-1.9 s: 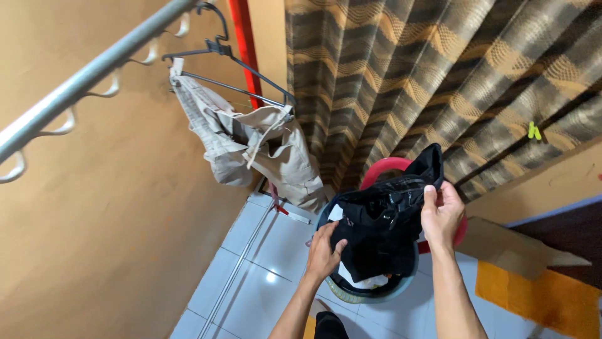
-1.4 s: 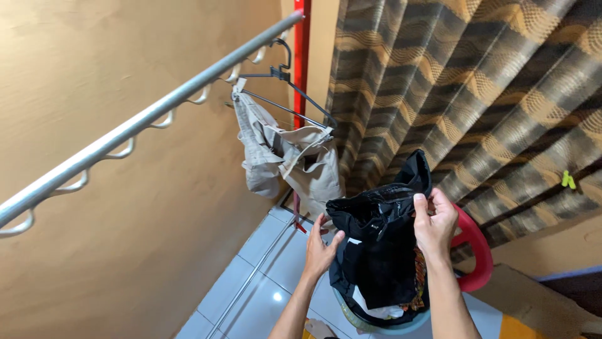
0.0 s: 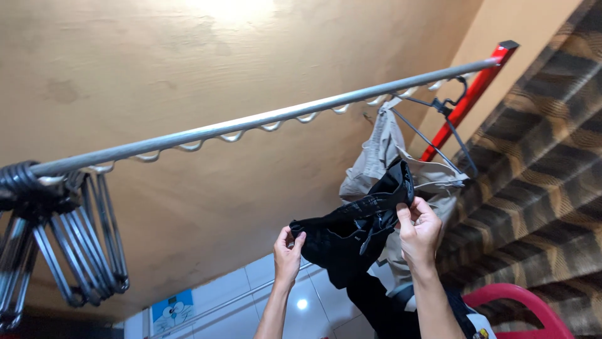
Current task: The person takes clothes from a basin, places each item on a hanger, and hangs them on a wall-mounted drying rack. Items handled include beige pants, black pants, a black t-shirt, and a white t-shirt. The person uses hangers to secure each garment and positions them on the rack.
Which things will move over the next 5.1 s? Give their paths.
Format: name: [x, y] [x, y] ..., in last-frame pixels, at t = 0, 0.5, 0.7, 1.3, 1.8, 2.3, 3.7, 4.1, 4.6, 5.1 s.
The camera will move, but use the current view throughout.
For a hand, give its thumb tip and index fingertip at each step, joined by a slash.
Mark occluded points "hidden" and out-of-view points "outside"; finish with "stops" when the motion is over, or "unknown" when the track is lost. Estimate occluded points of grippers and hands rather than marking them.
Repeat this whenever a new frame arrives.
black pants: [350, 240] [311, 245] [303, 244] [292, 260] [247, 284] [230, 297] outside [199, 338] outside outside
left hand: [303, 233]/[302, 232] [265, 233]/[261, 227] [254, 237]/[250, 230] [229, 247]/[222, 239] [224, 259]/[219, 249] [213, 276]/[210, 264] [171, 301]/[176, 302] [157, 309]/[160, 304] [145, 317]/[147, 314] [138, 323]/[142, 318]
right hand: [400, 203]/[400, 209] [365, 206]/[364, 208] [356, 215]/[355, 215] [326, 247]/[334, 255] [282, 265]/[282, 262] [231, 294]/[227, 281] [188, 327]/[179, 317] [157, 292]/[151, 287] [95, 265]/[100, 253] [87, 262]/[90, 254]

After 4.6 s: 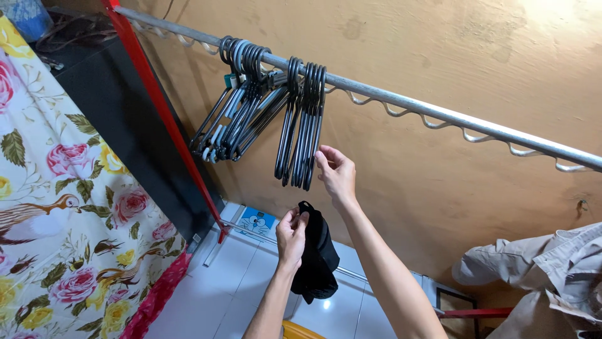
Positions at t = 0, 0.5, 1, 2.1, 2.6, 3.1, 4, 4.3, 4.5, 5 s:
black pants: [317, 254] [314, 254] [318, 252] [328, 247] [333, 234] [337, 234] [346, 245] [357, 244] [376, 235] [388, 217]
black plastic hanger: [316, 137] [315, 134] [323, 130] [362, 192] [391, 232] [396, 252] [402, 267] [407, 266] [411, 261] [446, 255]
left hand: [308, 212]/[308, 211] [303, 212]/[304, 211] [306, 212]/[308, 210] [321, 204]/[322, 199] [328, 192]/[327, 183] [334, 192]/[337, 184] [354, 205]/[357, 191] [362, 204]/[362, 190] [367, 214]/[358, 198] [382, 272]/[390, 255]
right hand: [317, 154]/[320, 148] [312, 147]/[313, 143] [320, 146]/[319, 142] [373, 233]/[366, 224] [418, 284]/[407, 272] [431, 302]/[419, 288] [426, 290]/[409, 296] [424, 296]/[408, 299] [429, 296]/[411, 299] [458, 302]/[436, 300]

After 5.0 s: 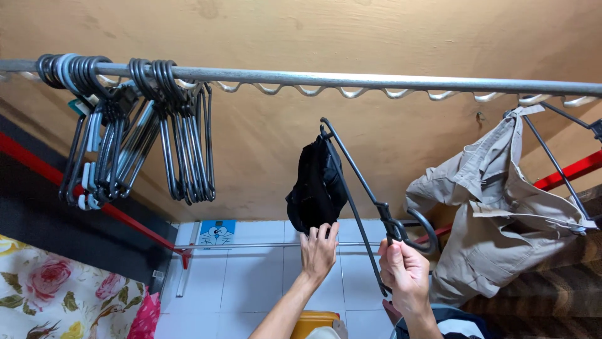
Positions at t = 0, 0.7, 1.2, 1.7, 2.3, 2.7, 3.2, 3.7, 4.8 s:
black pants: [317, 190] [337, 195] [348, 193] [345, 199] [356, 196] [371, 181] [360, 186] [367, 189] [453, 201]
black plastic hanger: [371, 207] [374, 193] [378, 172] [372, 169] [375, 179] [379, 177] [377, 177] [395, 176] [488, 184]
left hand: [335, 240]/[335, 223] [311, 251]/[332, 244] [334, 255]/[341, 249] [338, 253]/[340, 247] [326, 254]/[329, 251] [329, 255]/[331, 250] [342, 261]/[346, 244] [392, 270]/[388, 254] [480, 275]/[483, 262]
right hand: [392, 247]/[375, 252] [387, 222]/[372, 228] [378, 194]/[368, 200] [368, 182]/[359, 188] [371, 185]/[360, 188] [369, 188]/[358, 191] [373, 188]/[361, 192] [400, 198]/[387, 203] [504, 211]/[484, 209]

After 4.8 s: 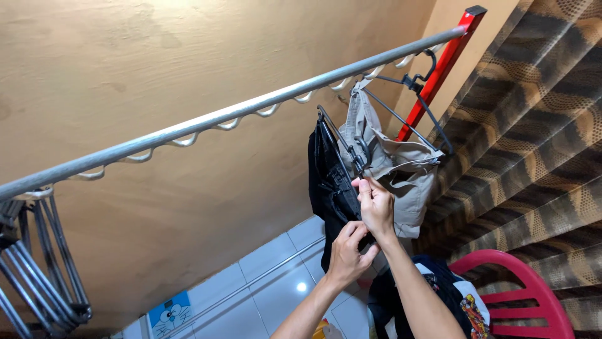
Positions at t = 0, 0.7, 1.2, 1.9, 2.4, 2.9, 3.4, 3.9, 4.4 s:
black pants: [332, 188] [349, 163] [343, 159] [344, 164] [341, 166] [348, 170] stops
black plastic hanger: [348, 160] [378, 130] [376, 121] [373, 122] stops
left hand: [374, 245]/[372, 232] [410, 197]/[403, 189] [407, 177]/[401, 167] [403, 173]/[397, 164] [405, 179]/[397, 169] [399, 197]/[393, 187] [379, 215]/[373, 200] [377, 243]/[370, 221] [400, 271]/[396, 249]
right hand: [364, 181]/[353, 185] [398, 134]/[388, 140] [396, 118]/[386, 125] [389, 116]/[380, 123] [388, 118]/[378, 120] [382, 145]/[390, 123] [368, 171]/[377, 151] [378, 213]/[385, 196] [414, 246]/[426, 233]

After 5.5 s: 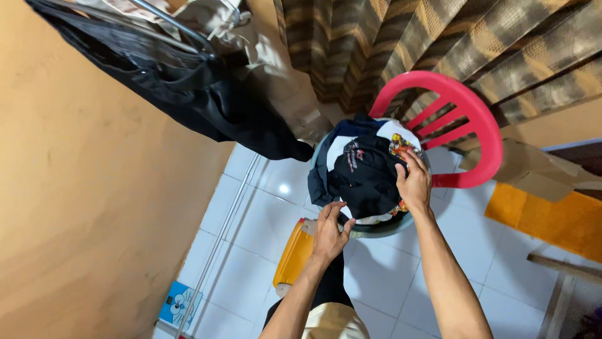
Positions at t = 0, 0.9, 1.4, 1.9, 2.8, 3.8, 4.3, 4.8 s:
black printed t-shirt: [367, 174] [367, 174] [367, 174] [366, 175] [356, 181] [296, 215] [257, 238] [204, 259]
left hand: [354, 220]/[346, 204] [358, 225]/[352, 213] [354, 225]/[348, 215] [353, 229]/[348, 218] [344, 232]/[336, 214] [271, 237]/[262, 220] [189, 275]/[185, 262] [109, 335]/[100, 331]
right hand: [397, 163]/[402, 152] [391, 179]/[396, 170] [393, 172]/[403, 162] [394, 179]/[398, 176] [360, 187]/[360, 177] [274, 215]/[266, 207] [222, 238]/[213, 221] [202, 251]/[183, 238]

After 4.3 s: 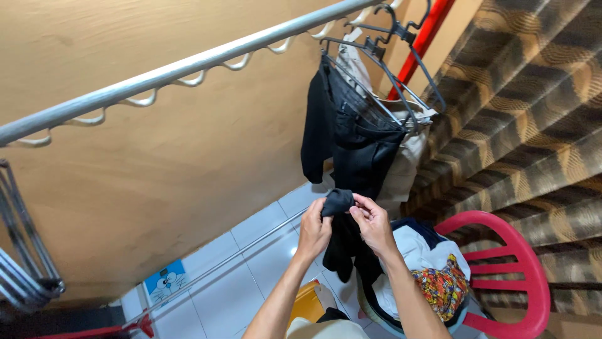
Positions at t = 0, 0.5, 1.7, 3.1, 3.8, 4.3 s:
black printed t-shirt: [342, 231] [296, 220] [242, 239] [221, 282] [212, 285] [209, 273]
left hand: [328, 213]/[334, 203] [289, 208]/[292, 201] [211, 242]/[203, 234] [189, 255]/[196, 260] [154, 296]/[149, 279] [169, 304]/[161, 292]
right hand: [352, 207]/[350, 195] [320, 210]/[315, 194] [239, 209]/[236, 214] [219, 249]/[207, 238] [204, 246]/[199, 242] [183, 228]/[184, 231]

